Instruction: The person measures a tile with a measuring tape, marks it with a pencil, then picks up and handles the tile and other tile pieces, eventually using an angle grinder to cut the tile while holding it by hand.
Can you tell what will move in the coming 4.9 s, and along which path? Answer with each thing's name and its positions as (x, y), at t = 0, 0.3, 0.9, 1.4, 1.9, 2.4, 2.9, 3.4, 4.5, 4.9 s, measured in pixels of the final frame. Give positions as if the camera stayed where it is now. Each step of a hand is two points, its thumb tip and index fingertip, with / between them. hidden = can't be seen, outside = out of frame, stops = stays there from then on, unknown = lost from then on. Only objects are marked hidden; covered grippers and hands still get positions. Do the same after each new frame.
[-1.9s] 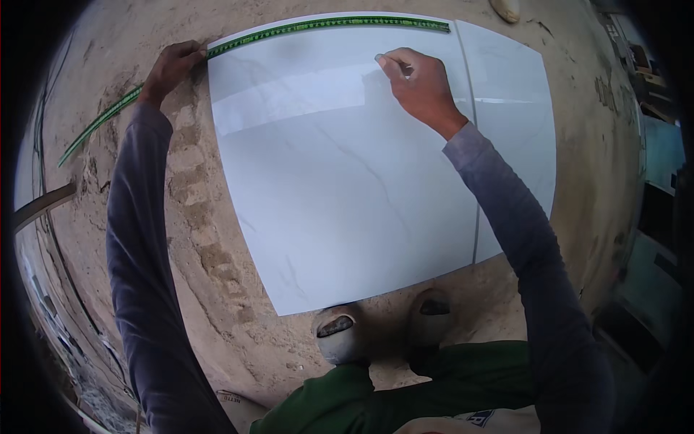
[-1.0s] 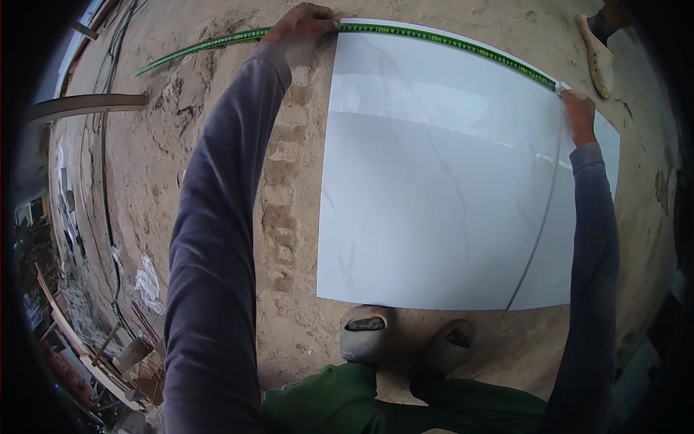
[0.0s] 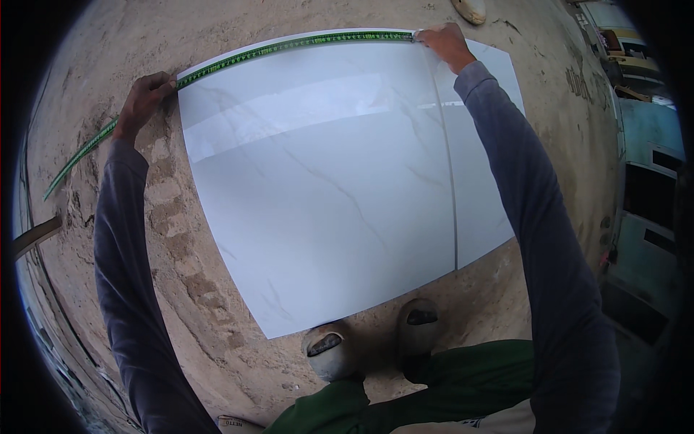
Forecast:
green measuring tape: (215, 66) (215, 66) (212, 66) (191, 78) (193, 76) (192, 76) (194, 76) (203, 71) (171, 194) (118, 281)
small white marker: (418, 36) (413, 34) hidden hidden hidden hidden hidden (439, 46) hidden hidden
left hand: (174, 82)/(174, 88) (173, 81)/(174, 87) (173, 82)/(173, 86) (176, 80)/(178, 79) (176, 78)/(176, 85) (175, 78)/(173, 85) (179, 76)/(178, 85) (165, 87)/(166, 89) (133, 307)/(138, 313) (139, 376)/(145, 383)
right hand: (417, 34)/(427, 37) (412, 31)/(426, 32) (414, 25)/(424, 30) (416, 29)/(422, 35) (420, 26)/(426, 33) (419, 27)/(427, 33) (423, 26)/(431, 32) (447, 51)/(455, 63) (403, 62)/(404, 55) (362, 82)/(366, 72)

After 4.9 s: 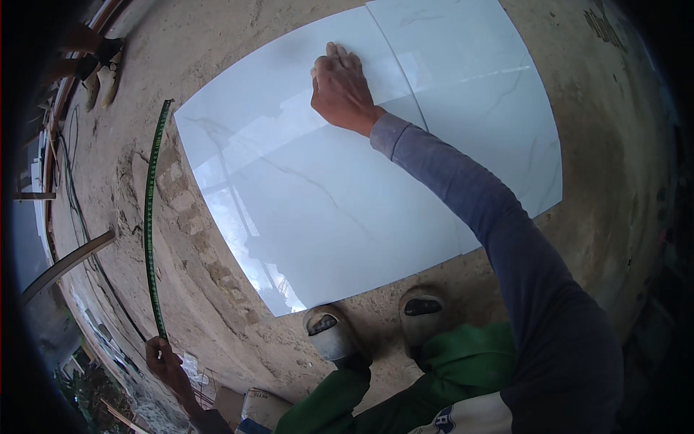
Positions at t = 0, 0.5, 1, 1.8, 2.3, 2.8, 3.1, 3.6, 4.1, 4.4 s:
green measuring tape: (151, 271) (174, 278) (196, 282) (195, 302) stops
square white marble tile: (493, 103) (493, 103) (493, 103) (473, 114) (475, 124) (482, 129) (489, 137) (474, 170) (427, 183) (342, 184)
small white marker: hidden hidden (518, 135) (549, 144) (557, 169) (570, 180) (583, 194) (573, 200) (509, 272) (502, 242)
left hand: (160, 339)/(166, 345) (184, 315)/(189, 318) (195, 295)/(185, 290) (462, 225)/(446, 192) (373, 69)/(359, 42) (400, 173)/(382, 157) (422, 268)/(406, 260) (396, 313)/(388, 307) (392, 286)/(416, 274) (305, 277)/(337, 262)
right hand: (315, 77)/(319, 65) (319, 223)/(323, 220) (519, 138)/(518, 139) (551, 150)/(554, 148) (559, 165)/(555, 168) (571, 179)/(565, 184) (583, 193)/(576, 194) (574, 201)/(567, 198) (509, 271)/(499, 271) (506, 240)/(495, 236)

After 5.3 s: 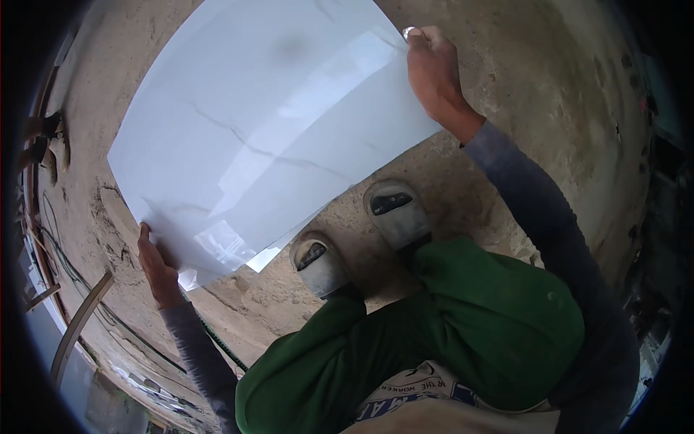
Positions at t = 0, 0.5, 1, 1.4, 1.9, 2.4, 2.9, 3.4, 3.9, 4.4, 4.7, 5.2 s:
square white marble tile: (266, 125) (238, 154) (244, 137) (232, 129) (245, 113) (251, 126) (257, 119) (248, 128) (262, 107) (239, 110) (234, 105) (232, 107)
left hand: (139, 225)/(152, 220) (96, 127)/(101, 148) (133, 78)/(128, 105) (138, 64)/(132, 83) (150, 60)/(146, 66) (145, 64)/(146, 61) (150, 65)/(146, 63) (149, 80)/(143, 74) (160, 66)/(152, 61) (152, 77)/(146, 67) (150, 80)/(145, 70) (143, 96)/(127, 103)
right hand: (408, 33)/(403, 43) (365, 231)/(358, 237) (345, 252)/(343, 260) (324, 249)/(325, 258) (302, 236)/(304, 243) (294, 232)/(295, 238) (333, 200)/(335, 208) (389, 158)/(389, 167) (396, 144)/(403, 159) (393, 143)/(401, 163) (390, 150)/(397, 166) (390, 153)/(397, 169)

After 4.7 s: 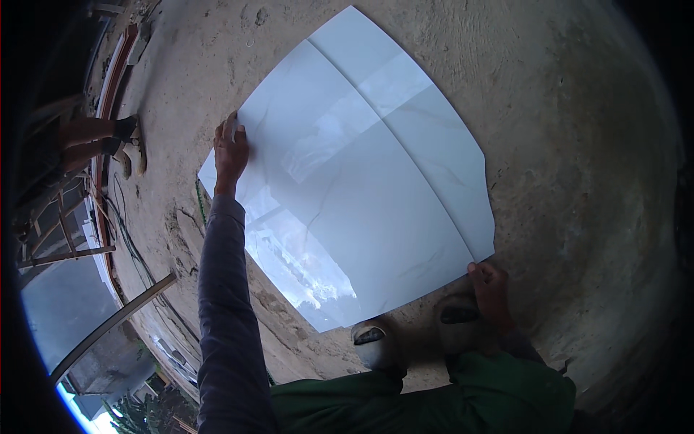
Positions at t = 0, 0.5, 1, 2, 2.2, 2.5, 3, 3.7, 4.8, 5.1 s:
square white marble tile: (331, 190) (328, 190) (321, 190) (327, 186) (326, 188) (327, 189) (328, 191) (326, 190) (351, 206) (354, 208)
left hand: (240, 126)/(234, 112) (233, 141)/(215, 140) (225, 143)/(213, 143) (228, 137)/(218, 138) (226, 141)/(216, 139) (223, 143)/(215, 142) (223, 144)/(214, 143) (222, 144)/(215, 141) (216, 142)/(208, 141) (216, 142)/(209, 140)
right hand: (472, 266)/(474, 280) (471, 268)/(473, 283) (461, 275)/(468, 290) (467, 270)/(470, 286) (466, 270)/(469, 284) (465, 270)/(465, 279) (462, 274)/(463, 279) (462, 274)/(464, 284) (456, 275)/(456, 281) (460, 272)/(458, 277)

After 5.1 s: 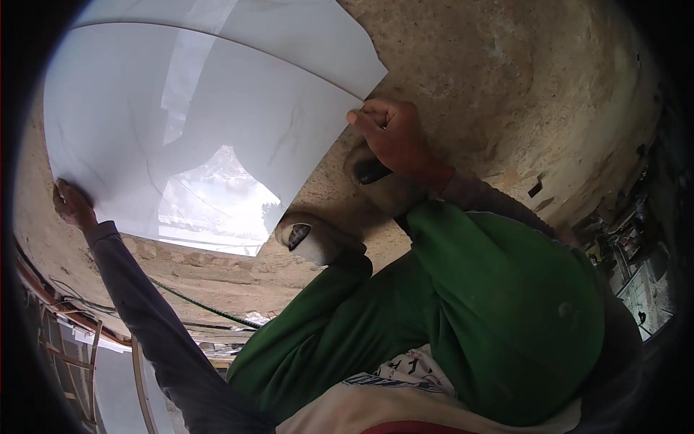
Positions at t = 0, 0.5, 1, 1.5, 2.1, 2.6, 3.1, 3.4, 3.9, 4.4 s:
square white marble tile: (190, 119) (189, 120) (192, 119) (184, 122) (156, 121) stops
left hand: (60, 178)/(58, 180) (61, 180)/(57, 182) (61, 178)/(58, 181) (58, 187)/(56, 188) (62, 181)/(61, 185) (66, 179)/(70, 198) (64, 176)/(67, 195) (62, 175)/(62, 191) (59, 174)/(62, 179) (61, 176)/(63, 180)

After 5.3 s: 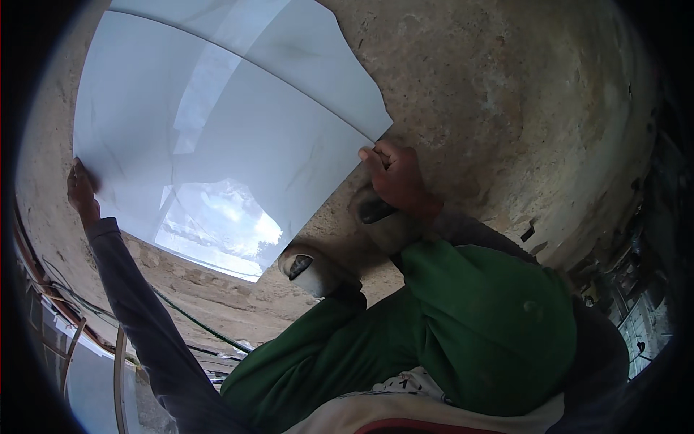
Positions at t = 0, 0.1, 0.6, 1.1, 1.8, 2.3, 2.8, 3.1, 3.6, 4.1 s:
square white marble tile: (206, 130) (205, 133) (194, 142) (186, 136) (187, 135) (192, 130) stops
left hand: (78, 157)/(77, 161) (76, 158)/(76, 162) (78, 159)/(78, 162) (95, 56)/(90, 59) (93, 56)/(90, 59) (103, 69)/(81, 69) (239, 265)/(225, 244) (298, 341)/(304, 323) (234, 294)/(231, 277) (269, 322)/(260, 299)
right hand: (363, 152)/(377, 167) (362, 152)/(376, 168) (362, 149)/(381, 167) (366, 153)/(377, 163) (367, 153)/(380, 164) (400, 115)/(408, 123) (618, 59)/(618, 57) unknown

